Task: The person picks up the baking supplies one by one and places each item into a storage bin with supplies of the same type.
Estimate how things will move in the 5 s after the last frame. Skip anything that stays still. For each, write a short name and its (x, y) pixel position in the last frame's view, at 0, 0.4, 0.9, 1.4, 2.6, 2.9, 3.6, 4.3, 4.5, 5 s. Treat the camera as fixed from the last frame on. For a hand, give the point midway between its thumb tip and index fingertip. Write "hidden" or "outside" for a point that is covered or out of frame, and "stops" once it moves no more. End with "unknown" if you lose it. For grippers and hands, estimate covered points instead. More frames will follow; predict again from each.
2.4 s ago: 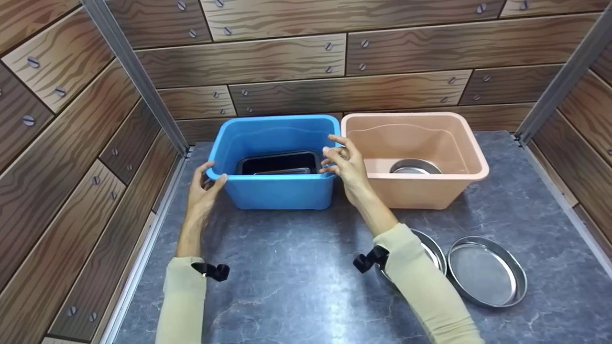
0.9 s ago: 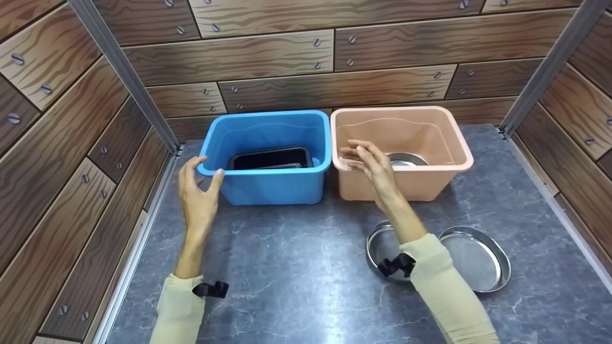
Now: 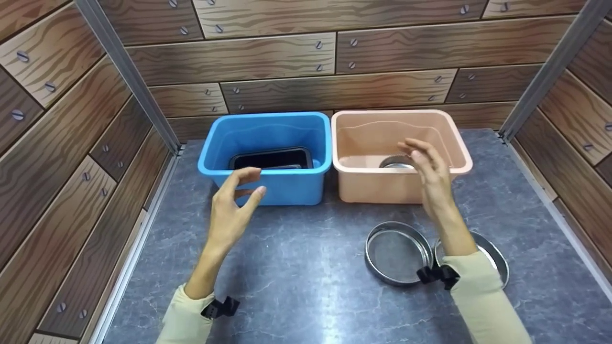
left hand: (273, 183) (293, 192) (318, 209) (339, 223) (384, 258) (391, 265) (391, 265) (385, 266) stops
right hand: (416, 151) (442, 149) (465, 147) (474, 149) (462, 163) stops

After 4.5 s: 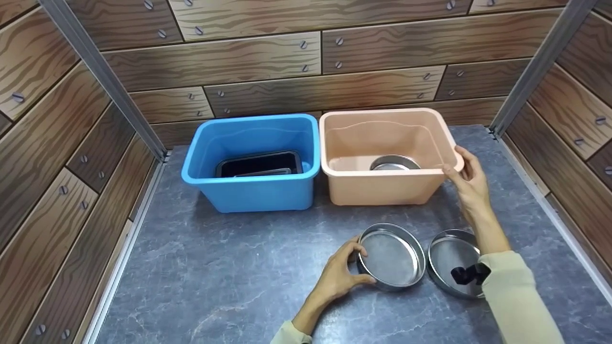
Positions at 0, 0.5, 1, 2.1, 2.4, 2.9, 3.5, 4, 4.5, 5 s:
round metal sieve: (391, 256) (388, 254) (391, 252) (387, 228) (386, 222) (381, 208) (378, 197) (371, 182) (368, 172) (363, 162)
left hand: (378, 270) (376, 267) (376, 265) (370, 244) (369, 239) (365, 228) (363, 219) (358, 207) (356, 194) (353, 180)

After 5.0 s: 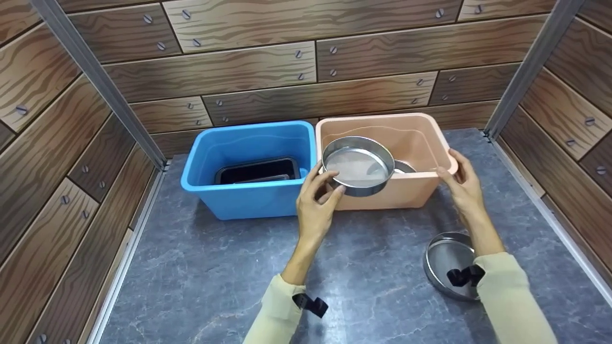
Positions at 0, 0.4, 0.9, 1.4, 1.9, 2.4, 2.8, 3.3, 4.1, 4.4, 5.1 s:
round metal sieve: (358, 166) (352, 163) (349, 159) (351, 156) (352, 155) (347, 168) stops
left hand: (349, 184) (347, 179) (345, 173) (347, 169) (350, 166) (353, 169) (356, 174) (370, 188) (395, 218) (406, 229) (432, 260)

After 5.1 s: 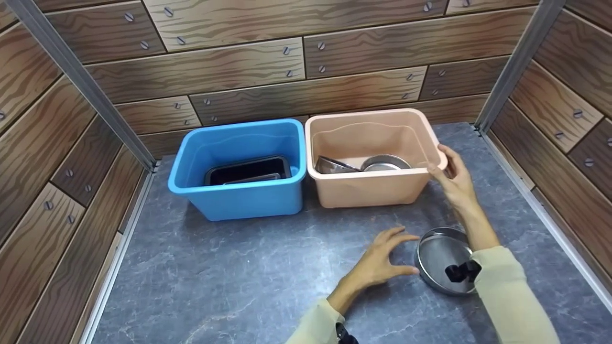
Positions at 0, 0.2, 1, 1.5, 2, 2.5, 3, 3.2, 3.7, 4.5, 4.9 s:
round metal sieve: (449, 261) (449, 261) (449, 261) (449, 261) (443, 261) (440, 259) (435, 258) (433, 256) (427, 253) (410, 230) (405, 223)
left hand: (424, 256) (428, 260) (434, 267) (432, 272) (425, 272) (421, 271) (416, 269) (414, 267) (411, 265) (397, 248) (390, 241)

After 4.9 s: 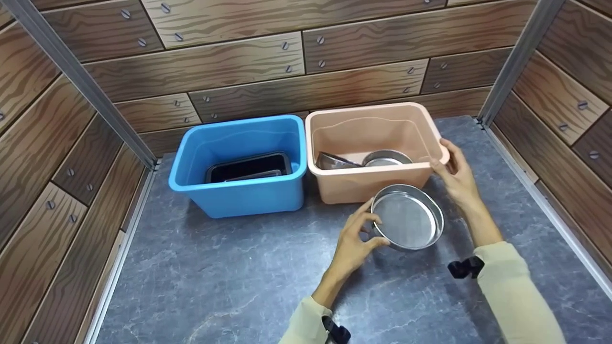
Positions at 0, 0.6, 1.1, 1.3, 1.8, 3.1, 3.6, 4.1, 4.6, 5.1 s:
round metal sieve: (406, 218) (412, 212) (407, 200) (405, 195) (398, 177) (368, 153) (353, 140) (345, 138) (342, 144) (341, 148)
left hand: (392, 236) (394, 231) (389, 220) (386, 216) (379, 201) (361, 176) (351, 163) (345, 158) stops

